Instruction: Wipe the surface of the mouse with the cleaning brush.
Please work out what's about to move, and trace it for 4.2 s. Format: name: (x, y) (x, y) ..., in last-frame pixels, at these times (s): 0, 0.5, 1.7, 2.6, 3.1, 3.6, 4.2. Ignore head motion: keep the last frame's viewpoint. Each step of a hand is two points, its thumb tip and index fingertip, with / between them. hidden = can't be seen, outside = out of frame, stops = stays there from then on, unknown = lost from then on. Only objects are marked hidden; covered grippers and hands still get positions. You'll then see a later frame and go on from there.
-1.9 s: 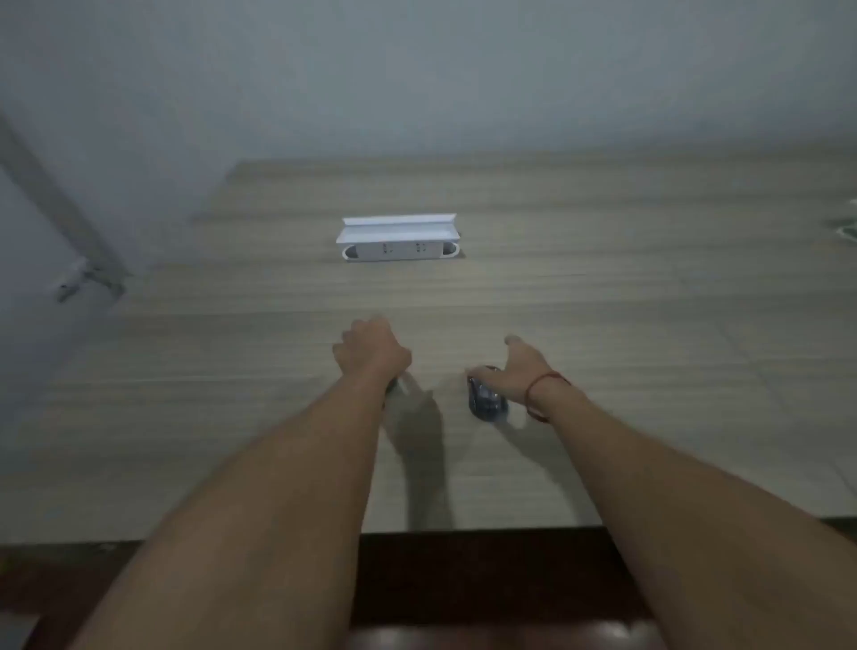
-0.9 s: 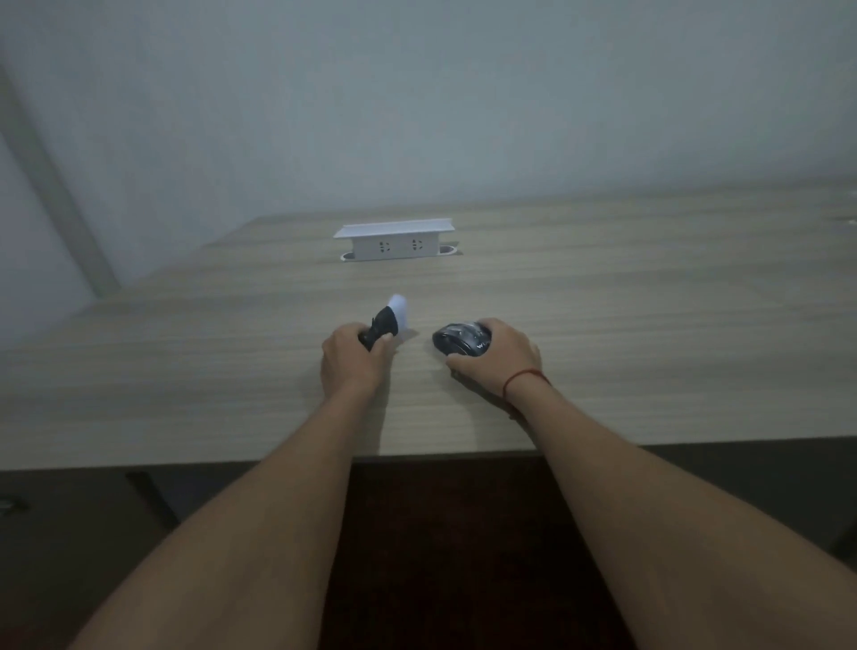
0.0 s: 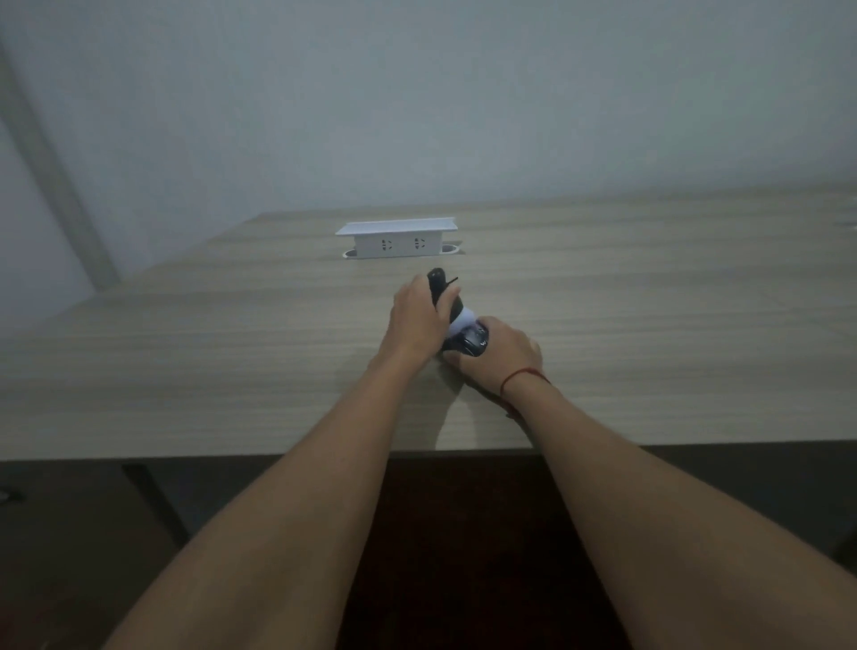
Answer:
black cleaning brush with white bristles: (450, 304) (430, 310) (428, 310) (430, 337) (433, 336) (443, 336) (433, 331)
left hand: (446, 282)/(430, 293) (428, 291)/(418, 305) (421, 288)/(412, 301) (430, 314)/(414, 326) (435, 314)/(417, 325) (440, 317)/(432, 331) (432, 310)/(420, 323)
right hand: (440, 351)/(463, 339) (438, 352)/(467, 341) (465, 320)/(467, 347) (473, 317)/(476, 341) stops

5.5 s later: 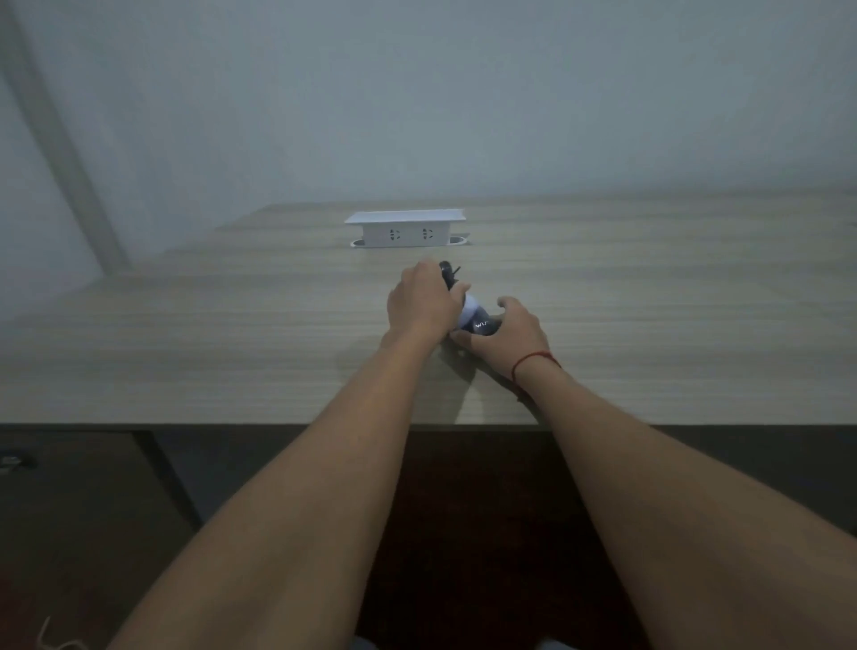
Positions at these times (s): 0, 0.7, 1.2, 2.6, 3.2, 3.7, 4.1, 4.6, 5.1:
black computer mouse: (482, 324) (475, 320) (471, 322) (469, 325) (465, 326) (464, 327) (460, 324) (468, 324) (469, 321)
black cleaning brush with white bristles: (458, 296) (446, 296) (432, 300) (432, 304) (429, 304) (434, 301) (442, 285) (458, 296) (455, 285)
left hand: (464, 279)/(440, 286) (444, 286)/(431, 304) (431, 287)/(418, 307) (433, 288)/(415, 303) (435, 282)/(415, 297) (436, 279)/(416, 299) (441, 269)/(423, 284) (462, 271)/(443, 288) (458, 267)/(442, 285)
right hand: (445, 336)/(488, 308) (452, 335)/(475, 318) (440, 335)/(473, 317) (459, 313)/(486, 298) (459, 311)/(481, 298) (467, 312)/(474, 307) (433, 329)/(463, 313) (428, 330)/(473, 326) (427, 330)/(470, 328)

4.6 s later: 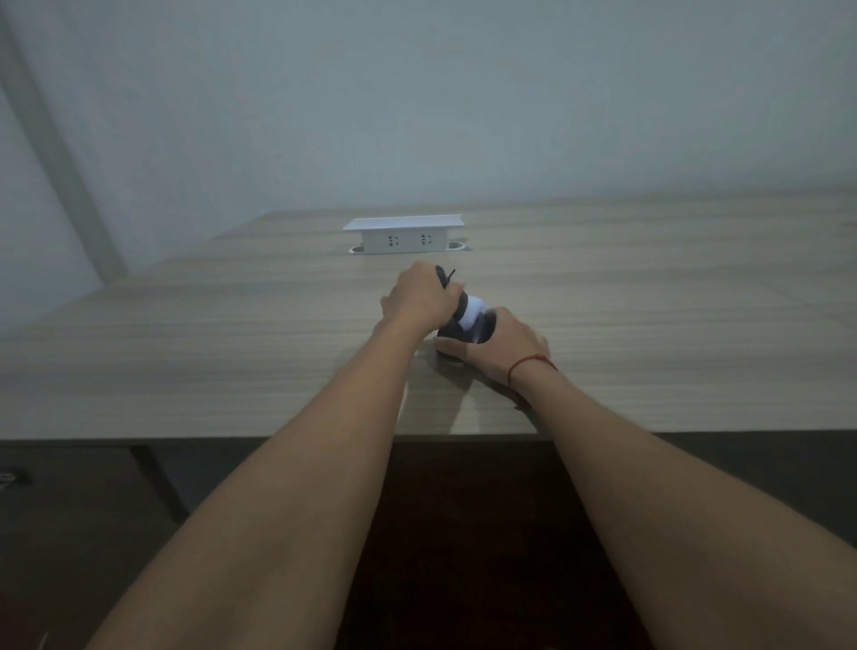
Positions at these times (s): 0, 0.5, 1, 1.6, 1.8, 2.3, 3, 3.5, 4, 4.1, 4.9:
black cleaning brush with white bristles: (458, 303) (454, 292) (433, 310) (425, 310) (420, 320) (432, 318) (463, 359) (453, 333) (445, 318) (439, 336) (455, 348)
left hand: (461, 278)/(443, 296) (458, 274)/(441, 292) (436, 287)/(417, 309) (428, 294)/(410, 308) (422, 304)/(404, 313) (428, 301)/(421, 320) (461, 339)/(445, 356) (456, 314)/(440, 327) (446, 307)/(430, 316) (444, 319)/(428, 325) (457, 333)/(442, 343)
right hand: (428, 339)/(473, 333) (427, 338)/(471, 335) (439, 344)/(474, 326) (448, 344)/(472, 319) (449, 336)/(473, 320) (474, 310)/(474, 330) (481, 309)/(483, 327) (484, 309)/(486, 325) (482, 308)/(484, 325) (481, 308)/(484, 323) (466, 318)/(489, 314)

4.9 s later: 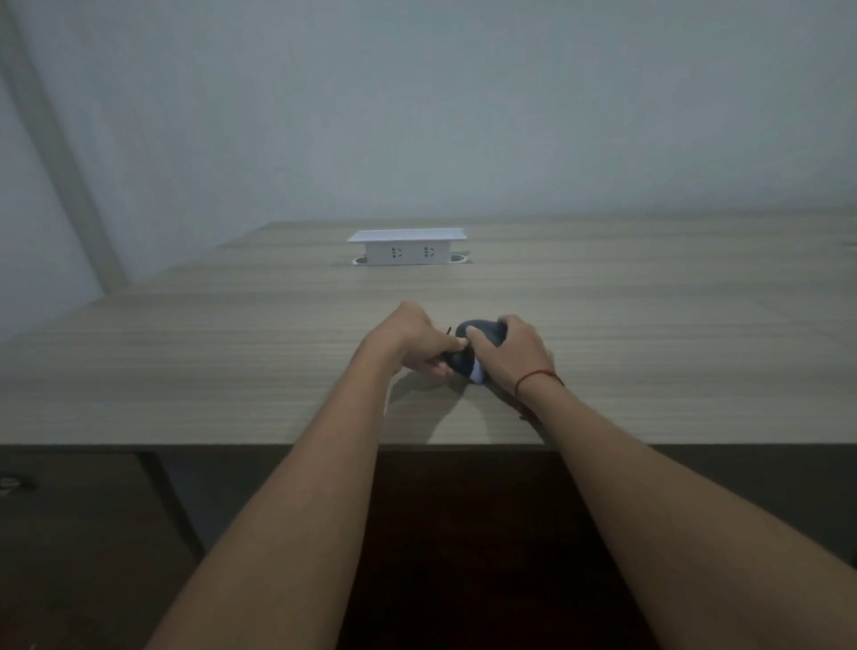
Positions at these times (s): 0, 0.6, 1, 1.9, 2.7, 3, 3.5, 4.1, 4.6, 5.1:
black cleaning brush with white bristles: (461, 359) (432, 341) (430, 331) (429, 337) (447, 328) (449, 324) (449, 323) (471, 310) (446, 316) (433, 335)
left hand: (463, 345)/(448, 355) (438, 323)/(421, 335) (433, 316)/(418, 327) (429, 320)/(416, 330) (445, 307)/(435, 320) (446, 304)/(433, 320) (463, 313)/(442, 317) (470, 285)/(451, 298) (450, 296)/(437, 310) (435, 322)/(421, 332)
right hand: (471, 330)/(493, 327) (462, 337)/(474, 327) (457, 365)/(469, 329) (470, 335)/(501, 319) (452, 350)/(486, 330) (456, 352)/(476, 327) (455, 349)/(480, 328) (457, 351)/(495, 316) (459, 351)/(477, 330) (464, 350)/(481, 324)

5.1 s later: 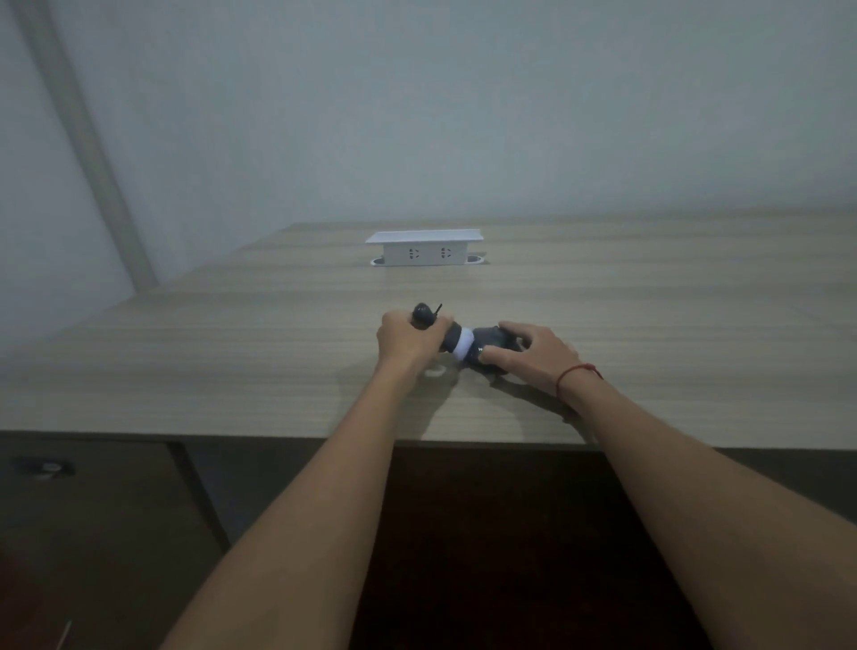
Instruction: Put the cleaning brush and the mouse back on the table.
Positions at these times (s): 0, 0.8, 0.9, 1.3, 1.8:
black computer mouse: (495, 347) (494, 344) (497, 340) (512, 325) (519, 332)
black cleaning brush with white bristles: (447, 334) (444, 353) (441, 347) (437, 329) (437, 332)
left hand: (449, 321)/(436, 330) (447, 348)/(420, 342) (441, 349)/(425, 353) (439, 333)/(419, 340) (470, 338)/(423, 347)
right hand: (478, 349)/(495, 324) (469, 348)/(489, 326) (475, 348)/(496, 325) (497, 331)/(513, 335) (516, 342)/(535, 344)

